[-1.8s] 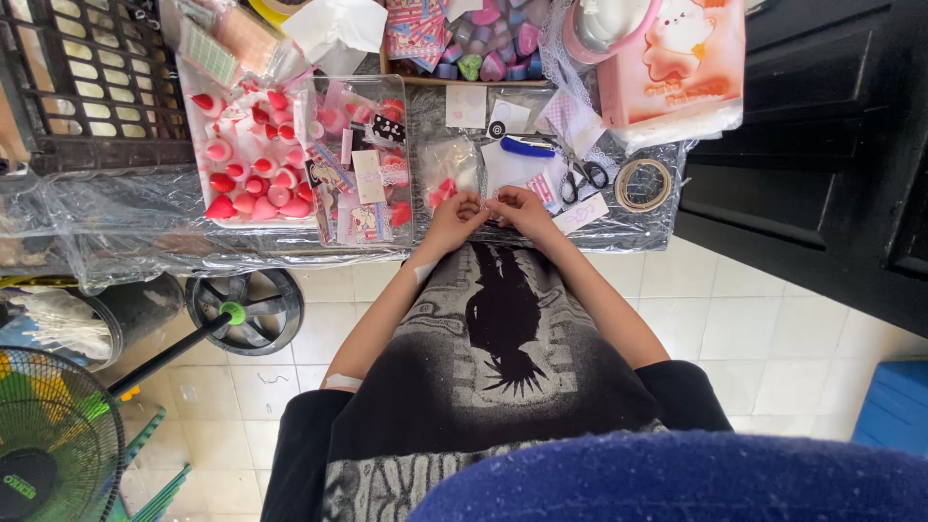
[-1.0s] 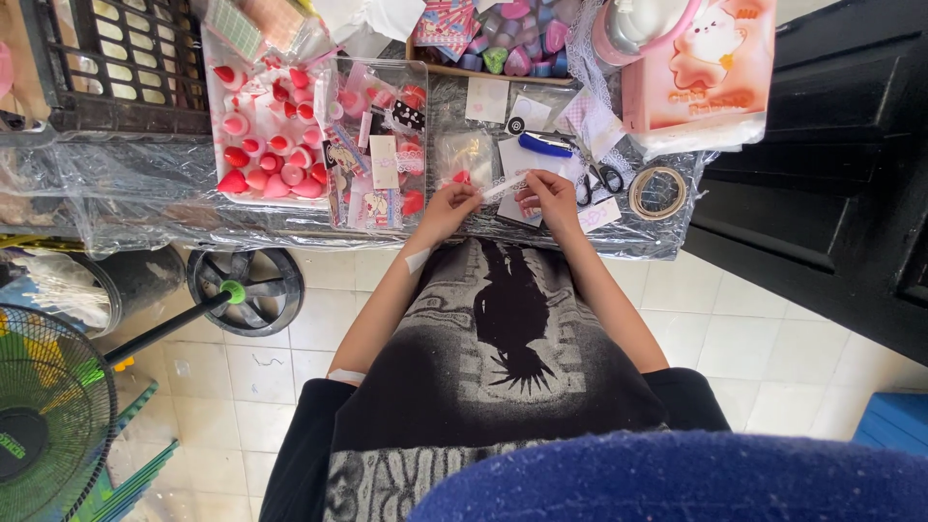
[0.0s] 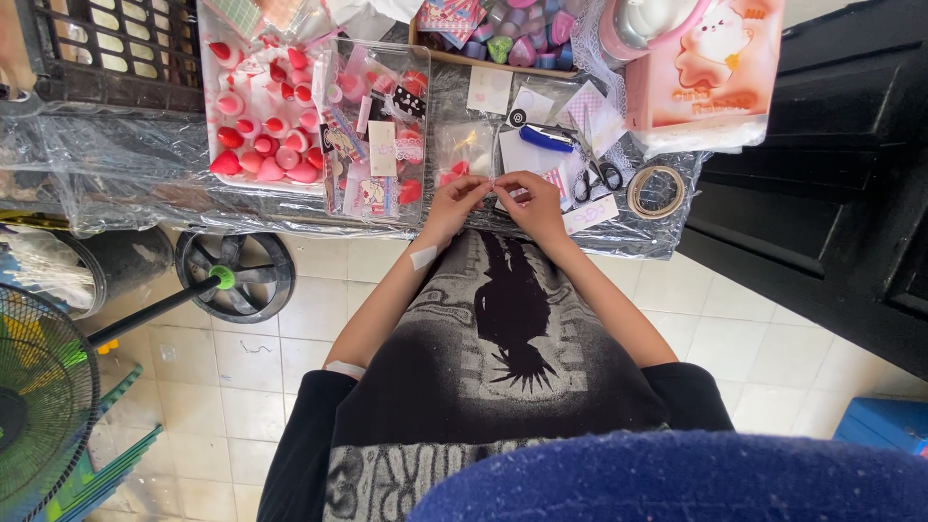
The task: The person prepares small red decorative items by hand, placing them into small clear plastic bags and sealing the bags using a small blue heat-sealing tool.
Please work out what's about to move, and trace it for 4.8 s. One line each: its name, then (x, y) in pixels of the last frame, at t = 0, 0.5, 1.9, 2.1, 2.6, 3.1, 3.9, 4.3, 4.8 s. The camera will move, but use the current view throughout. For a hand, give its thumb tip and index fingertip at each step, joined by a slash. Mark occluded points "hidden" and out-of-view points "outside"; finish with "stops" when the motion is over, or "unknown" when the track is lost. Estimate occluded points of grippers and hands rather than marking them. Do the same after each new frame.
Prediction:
left hand: (485, 187)/(489, 183) (487, 188)/(491, 183) (491, 192)/(494, 187) (491, 191)/(494, 187) (490, 193)/(488, 194) (490, 194)/(488, 191) (492, 195)/(491, 192) (497, 204)/(496, 201) (483, 183)/(481, 178)

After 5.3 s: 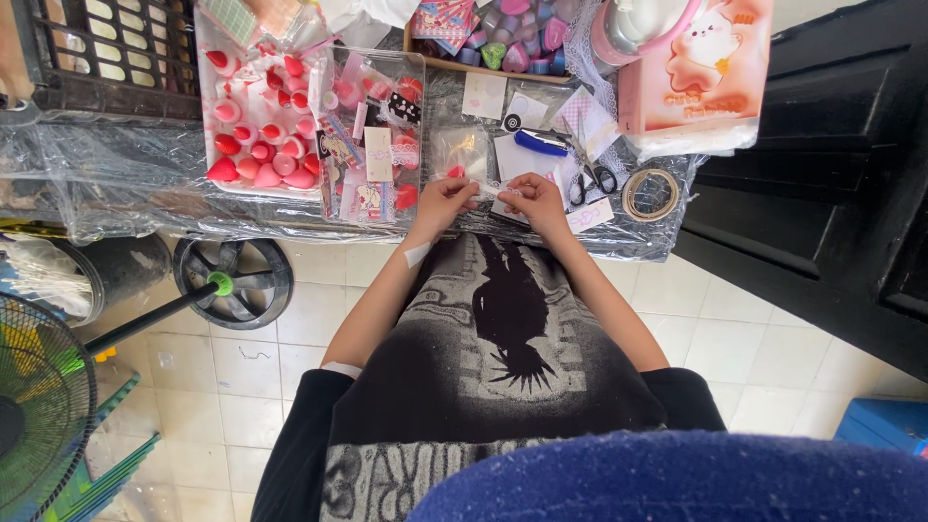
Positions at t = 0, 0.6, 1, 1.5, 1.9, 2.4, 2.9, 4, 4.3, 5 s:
right hand: (503, 195)/(509, 187) (505, 184)/(516, 172) (495, 189)/(497, 181) (499, 187)/(498, 183) (502, 185)/(501, 184) (494, 186)/(496, 182) (489, 191)/(489, 185) (493, 186)/(489, 177) stops

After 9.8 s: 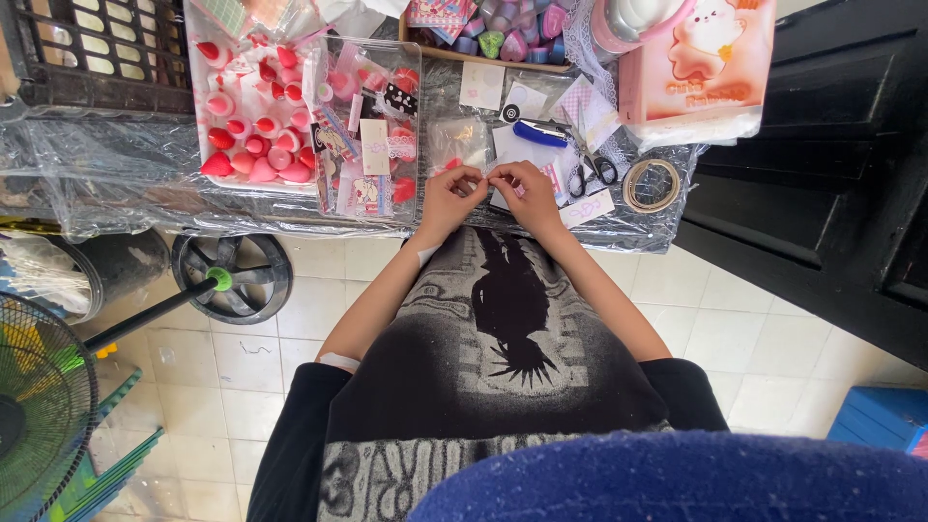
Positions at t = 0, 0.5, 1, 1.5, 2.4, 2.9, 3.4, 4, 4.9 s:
white lace tape strip: (486, 178) (482, 182) (487, 177) (491, 177) (442, 152) (424, 146) (480, 160) (479, 171) (568, 146)
white tape backing strip: hidden hidden hidden hidden (555, 137) (578, 136) hidden hidden hidden
left hand: (485, 184)/(483, 180) (482, 185)/(475, 188) (485, 181)/(483, 182) (487, 182)/(485, 181) (425, 165)/(422, 166) (404, 161)/(401, 161) (465, 169)/(462, 165) (473, 176)/(474, 173) (443, 139)/(442, 130)
right hand: (494, 180)/(495, 174) (489, 186)/(488, 179) (491, 180)/(495, 172) (495, 177)/(496, 174) (581, 136)/(578, 133) (583, 149)/(583, 131) (499, 176)/(513, 165) (484, 176)/(489, 166) (565, 154)/(574, 154)

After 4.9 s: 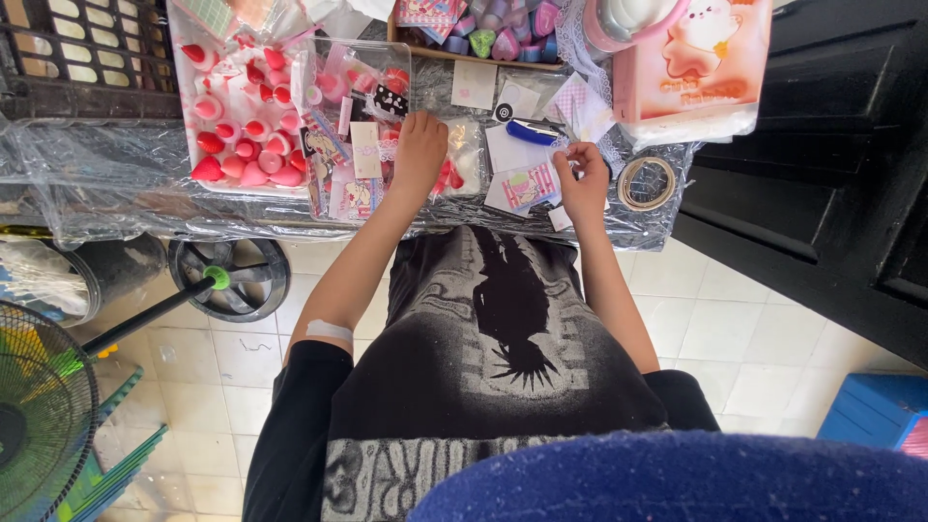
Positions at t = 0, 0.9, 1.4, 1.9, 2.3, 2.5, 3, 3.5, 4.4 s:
white lace tape strip: (558, 146) (531, 129) (531, 127) (533, 120) (535, 121) (537, 125) (529, 129) (525, 135) hidden
small clear bag of red items: (450, 168) (480, 187) (486, 179) (472, 185) (473, 192) (479, 191) (480, 179) (483, 179) (478, 197)
left hand: (434, 141)/(433, 132) (477, 158)/(476, 152) (478, 167)/(486, 159) (459, 153)/(479, 137) (455, 150)/(482, 154) (467, 157)/(484, 154) (474, 167)/(479, 146) (469, 160)/(483, 155) (464, 174)/(477, 166)
right hand: (556, 154)/(565, 155) (500, 174)/(514, 145) (509, 160)/(513, 157) (513, 153)/(517, 143) (519, 163)/(520, 158) (519, 165)/(520, 160) (517, 159)/(517, 147) (508, 164)/(511, 160) (497, 180)/(500, 169)

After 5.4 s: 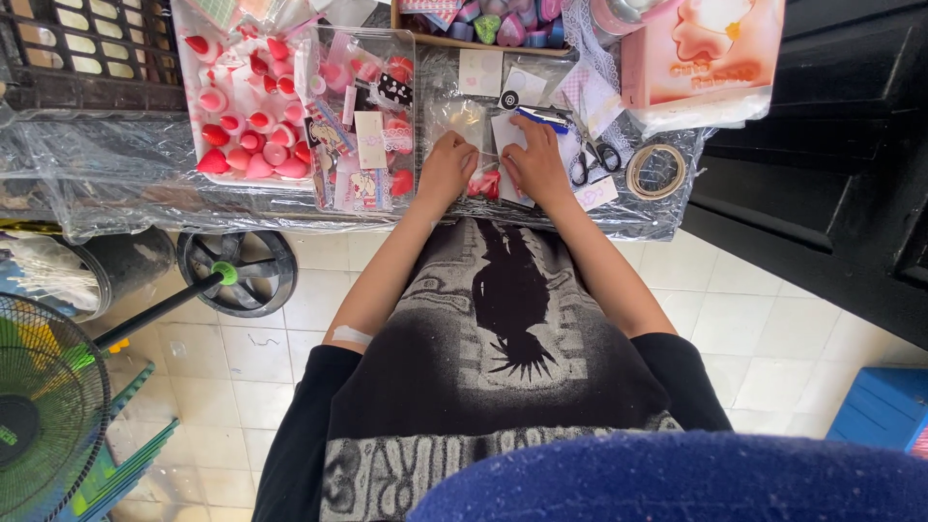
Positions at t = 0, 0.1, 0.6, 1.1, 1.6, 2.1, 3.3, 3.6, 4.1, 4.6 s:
white lace tape strip: hidden hidden hidden hidden (581, 159) (491, 165) (478, 159) (475, 162) (476, 162) (485, 150)
left hand: (475, 155)/(474, 151) (474, 156)/(477, 144) (476, 160)/(471, 156) (471, 159)/(468, 157) (468, 160)/(463, 156) (467, 159)/(463, 154) (460, 171)/(460, 166) (456, 169)/(454, 165) (466, 161)/(459, 159) (466, 172)/(468, 165)
right hand: (503, 162)/(508, 154) (503, 161)/(507, 152) (504, 161)/(509, 155) (625, 164)/(645, 156) (573, 170)/(590, 151) (500, 153)/(510, 133) (496, 158)/(497, 157) (497, 163)/(494, 160) (503, 165)/(492, 156) (501, 137)/(509, 111)

